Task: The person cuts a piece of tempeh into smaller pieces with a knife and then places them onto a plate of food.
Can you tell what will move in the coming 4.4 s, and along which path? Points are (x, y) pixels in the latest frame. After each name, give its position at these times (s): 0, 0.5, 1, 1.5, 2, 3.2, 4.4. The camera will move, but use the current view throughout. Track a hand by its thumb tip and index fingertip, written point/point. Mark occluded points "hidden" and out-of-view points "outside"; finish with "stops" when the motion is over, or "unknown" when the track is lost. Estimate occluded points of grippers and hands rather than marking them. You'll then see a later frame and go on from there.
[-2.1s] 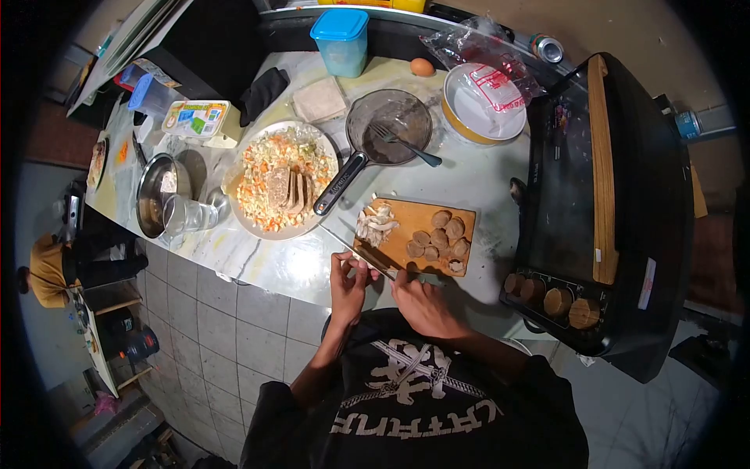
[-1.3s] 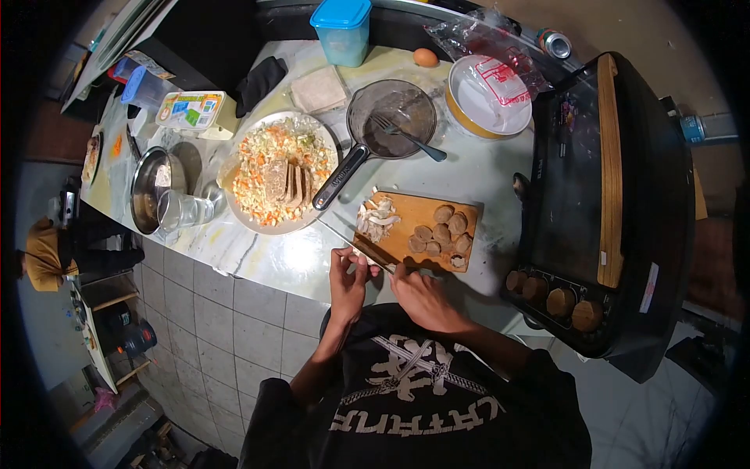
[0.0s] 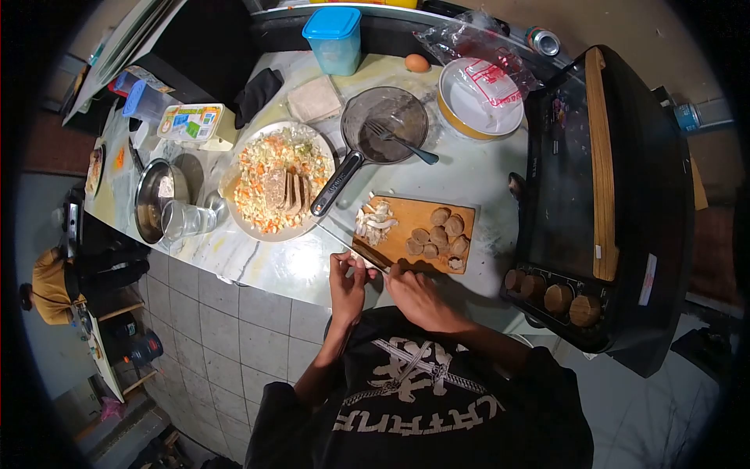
right hand: (386, 279)/(399, 275) (400, 291)/(410, 284) (398, 287)/(408, 284) (403, 286)/(405, 280) (393, 284)/(403, 279) (391, 282)/(402, 276) (401, 286)/(411, 279)

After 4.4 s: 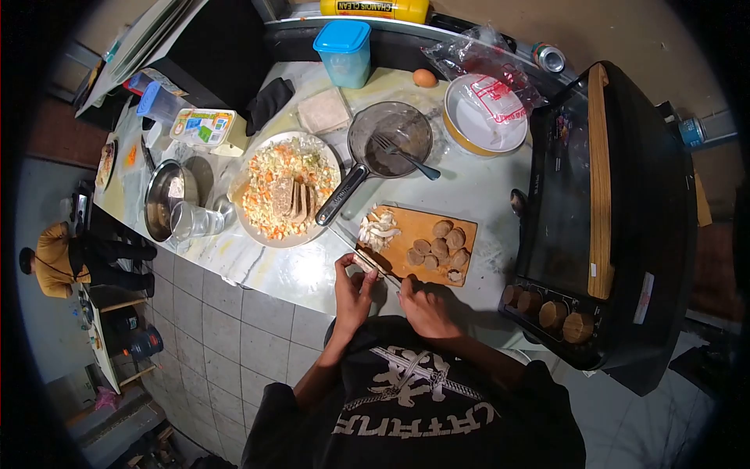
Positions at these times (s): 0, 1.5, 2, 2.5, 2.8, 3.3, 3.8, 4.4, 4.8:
kitchen knife: (370, 260) (374, 264) (374, 265) (376, 268) (380, 270) (381, 283) (359, 265) stops
piece of tempeh: (363, 264) (365, 266) (349, 266) (347, 275) hidden hidden hidden hidden hidden
thin tempeh slice: hidden (371, 261) (366, 265) (366, 262) (366, 264) (367, 268) (269, 198) (278, 195) (280, 195)
left hand: (374, 271)/(358, 258) (376, 274)/(360, 260) (363, 272)/(344, 253) (367, 277)/(361, 256) (372, 272)/(376, 259) (359, 273)/(364, 267) (261, 193)/(262, 196) (269, 195)/(264, 195) (288, 204)/(267, 193)
right hand: (401, 297)/(410, 290) (413, 300)/(414, 291) (415, 303)/(414, 292) (412, 302)/(412, 292) (412, 302)/(411, 289) (399, 303)/(409, 296) (395, 299)/(403, 287) stops

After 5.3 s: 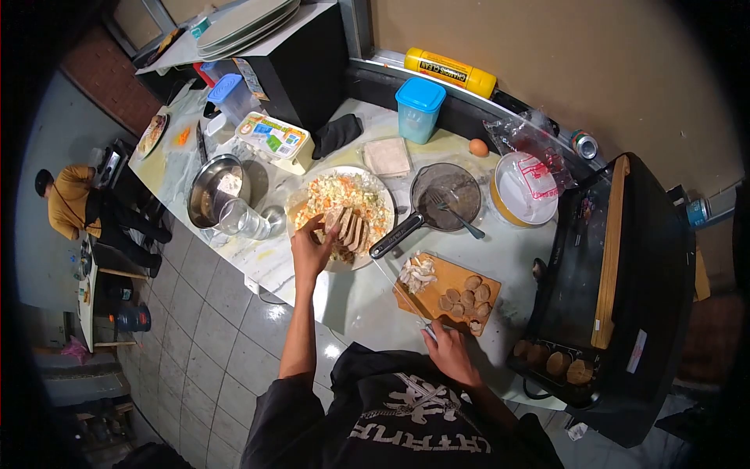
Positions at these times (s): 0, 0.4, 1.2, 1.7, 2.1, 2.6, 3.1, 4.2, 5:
kitchen knife: (404, 295) (404, 295) (404, 295) (409, 298) (410, 307) (417, 307) (416, 309) (410, 304) (407, 301)
piece of tempeh: hidden hidden hidden (328, 260) (373, 299) (401, 297) stops
left hand: (337, 227)/(322, 220) (313, 220)/(310, 218) (327, 225)/(322, 227) (322, 252)/(322, 241) (376, 300)/(371, 284) (413, 300)/(398, 288) (409, 295)/(394, 288) (399, 299)/(395, 289) (398, 299)/(399, 287)

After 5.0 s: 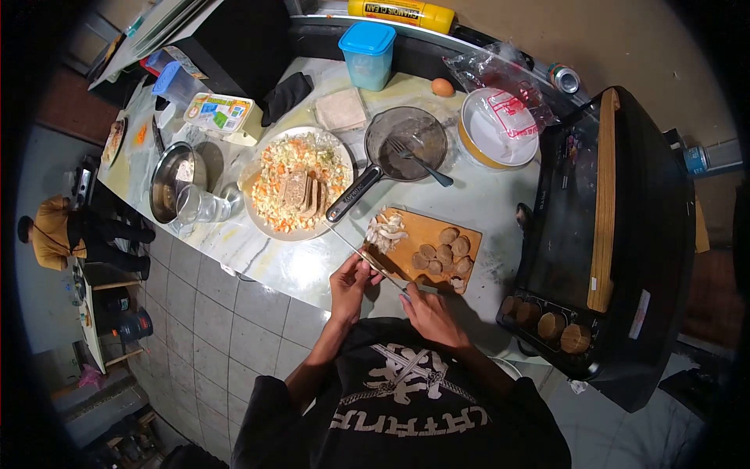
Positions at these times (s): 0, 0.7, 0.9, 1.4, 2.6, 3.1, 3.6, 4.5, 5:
kitchen knife: (375, 264) (370, 263) (370, 263) (371, 262) (365, 260) (363, 257) (363, 256) (352, 267) (374, 253)
piece of tempeh: (369, 261) (365, 263) (366, 262) (366, 263) (364, 264) (364, 263) (364, 262) (358, 278) (371, 280)
left hand: (367, 263)/(367, 249) (367, 263)/(368, 248) (368, 262)/(368, 249) (369, 263)/(370, 250) (367, 264)/(369, 252) (366, 263)/(369, 253) (367, 263)/(371, 253) (350, 273)/(356, 262) (370, 283)/(367, 268)
right hand: (403, 299)/(412, 292) (402, 301)/(408, 295) (405, 300)/(411, 295) (403, 299)/(408, 292) (401, 299)/(404, 294) (397, 298)/(402, 288) (401, 295)/(402, 287) (387, 306)/(392, 294) (394, 314)/(400, 295)

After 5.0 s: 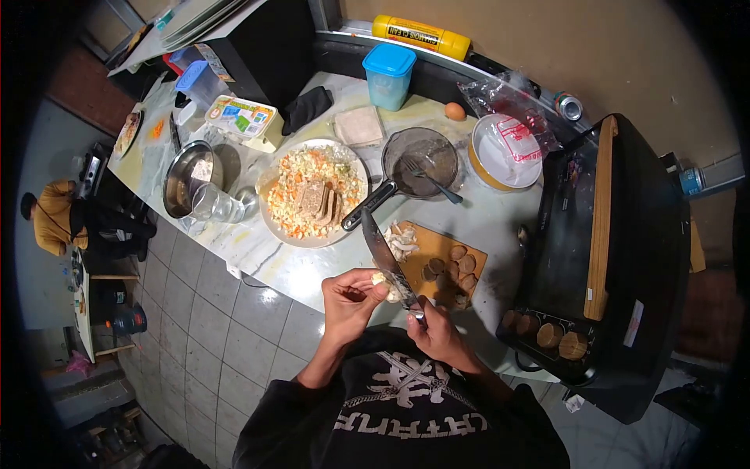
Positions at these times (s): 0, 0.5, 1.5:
kitchen knife: (388, 261) (400, 265) (427, 260)
piece of tempeh: (386, 285) (395, 291) (408, 291)
left hand: (385, 287)/(382, 273) (399, 295)/(396, 277) (416, 298)/(413, 279)

